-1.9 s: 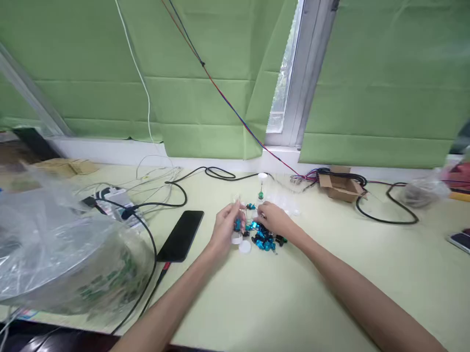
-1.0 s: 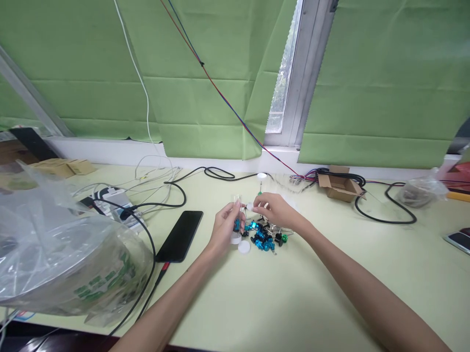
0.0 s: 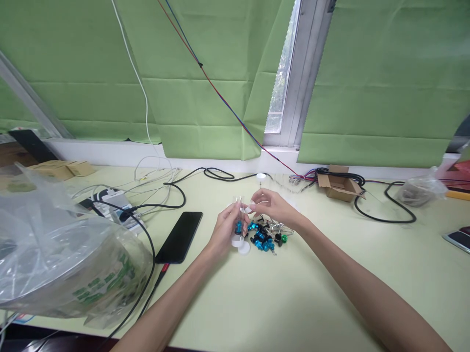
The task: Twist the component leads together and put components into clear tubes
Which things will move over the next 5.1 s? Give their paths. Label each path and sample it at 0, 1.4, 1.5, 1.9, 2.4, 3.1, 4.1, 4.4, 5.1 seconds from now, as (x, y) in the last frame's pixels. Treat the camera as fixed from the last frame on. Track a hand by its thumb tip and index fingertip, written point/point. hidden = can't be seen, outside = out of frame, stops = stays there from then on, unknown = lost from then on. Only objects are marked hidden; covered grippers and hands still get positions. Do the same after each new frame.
clear plastic tube: (238, 220) (249, 215) (249, 215) (249, 214) (249, 220) (249, 223) (249, 226) (249, 228) (248, 239)
white tube cap: (248, 210) hidden hidden hidden hidden hidden hidden hidden (266, 207)
blue component with wire leads: (239, 228) hidden hidden hidden hidden hidden (245, 228) (248, 227) (248, 239)
left hand: (240, 202)/(248, 209) (255, 214)/(255, 205) (255, 214)/(255, 205) (255, 214)/(256, 207) (257, 217)/(259, 212) (258, 220)/(261, 225) (260, 223)/(260, 230) (261, 224)/(259, 233) (257, 220)/(258, 237)
right hand: (248, 207)/(254, 203) (259, 197)/(254, 195) (259, 197)/(254, 197) (257, 196)/(255, 202) (252, 199)/(258, 209) (258, 203)/(265, 212) (261, 209)/(265, 219) (263, 209)/(267, 219) (255, 204)/(262, 215)

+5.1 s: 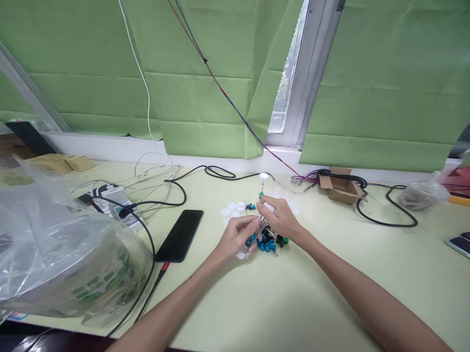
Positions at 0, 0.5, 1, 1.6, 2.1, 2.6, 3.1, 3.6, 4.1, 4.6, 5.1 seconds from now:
clear plastic tube: (250, 240) (252, 241) (252, 240) (250, 236) (250, 237) (250, 233) (251, 185) (249, 188) (251, 189) stops
white tube cap: (269, 207) (268, 207) (267, 207) (264, 203) (264, 204) (262, 203) (251, 168) hidden hidden hidden (253, 174)
blue component with wire leads: (251, 240) (253, 240) (254, 239) (251, 236) (251, 237) (251, 233) (251, 189) (249, 191) (251, 194) stops
left hand: (260, 220)/(261, 237) (262, 221)/(261, 237) (261, 221)/(260, 238) (256, 213)/(259, 232) (255, 214)/(260, 235) (252, 210)/(260, 226) (252, 216)/(256, 227) (261, 224)/(254, 241) (264, 224)/(254, 242) (263, 227)/(254, 243) (264, 233)/(258, 246)
right hand: (258, 204)/(265, 215) (261, 204)/(269, 215) (262, 205)/(271, 214) (253, 204)/(252, 203) (252, 208)/(257, 212) (251, 209)/(253, 208) (249, 174)/(250, 166) (246, 178)/(246, 172) (249, 182)/(250, 177) (248, 181)/(248, 170) (263, 212)/(259, 210)

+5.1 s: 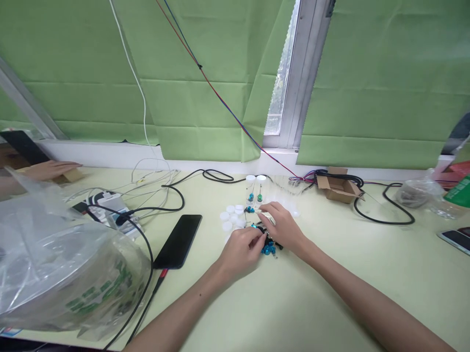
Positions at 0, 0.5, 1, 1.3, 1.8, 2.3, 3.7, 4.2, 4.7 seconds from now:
left hand: (263, 236)/(258, 250) (261, 231)/(257, 244) (257, 229)/(259, 235) (254, 228)/(257, 234) (256, 228)/(258, 234) (255, 227)/(257, 234) (255, 233)/(258, 234) (255, 233)/(262, 230) (254, 232)/(262, 230)
right hand: (262, 215)/(258, 213) (270, 218)/(267, 216) (267, 224)/(265, 223) (261, 233)/(260, 229) (265, 229)/(259, 228) (267, 228)/(260, 227) (269, 230)/(259, 225) (268, 227)/(258, 227) (274, 220)/(266, 219)

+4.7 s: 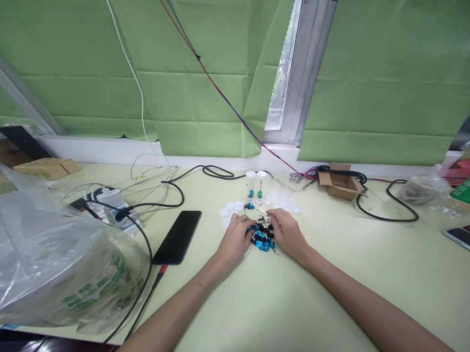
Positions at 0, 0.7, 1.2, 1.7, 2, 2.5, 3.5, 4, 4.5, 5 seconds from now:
left hand: (253, 229)/(262, 227) (245, 214)/(251, 206) (245, 212)/(249, 209) (246, 212)/(248, 210) (246, 213)/(249, 211) (246, 213)/(249, 211) (247, 214)/(250, 212) stops
right hand: (273, 217)/(265, 215) (270, 219)/(261, 217) (264, 227)/(254, 224) (258, 233)/(250, 226) (257, 235)/(251, 227) (258, 234)/(251, 226) (257, 234)/(254, 227) (257, 234)/(254, 228) (257, 230)/(253, 224) (260, 218)/(255, 217)

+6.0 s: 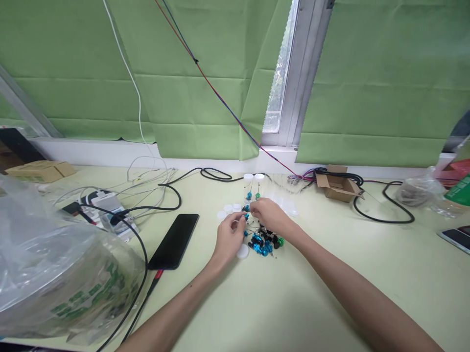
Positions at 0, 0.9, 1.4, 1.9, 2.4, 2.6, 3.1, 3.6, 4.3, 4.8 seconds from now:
black component with wire leads: hidden (262, 222) (241, 239) stops
right hand: (258, 212)/(254, 218) (256, 201)/(259, 202) (256, 218)/(255, 221) (255, 236)/(253, 240) (259, 234)/(251, 239) (260, 232)/(251, 238) (259, 232)/(255, 237) (257, 229)/(251, 234) (253, 227)/(252, 233) (258, 227)/(255, 233)

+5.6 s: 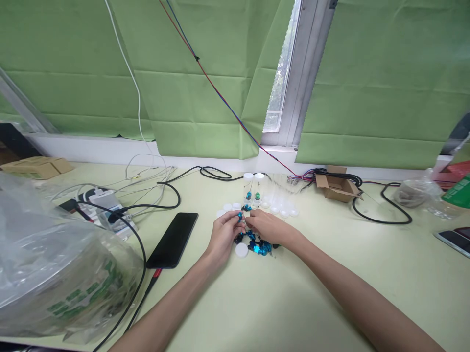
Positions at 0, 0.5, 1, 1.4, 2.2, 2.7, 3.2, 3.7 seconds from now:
blue component with wire leads: (240, 216) (240, 217) (240, 217) (244, 217) (248, 220) stops
left hand: (240, 218)/(243, 213) (240, 218)/(243, 213) (239, 219)/(243, 214) (246, 220)/(246, 214) (253, 223)/(251, 216) stops
right hand: (256, 226)/(253, 231) (256, 227)/(256, 233) (261, 221)/(261, 226) (256, 212)/(247, 203) (254, 202)/(255, 197) stops

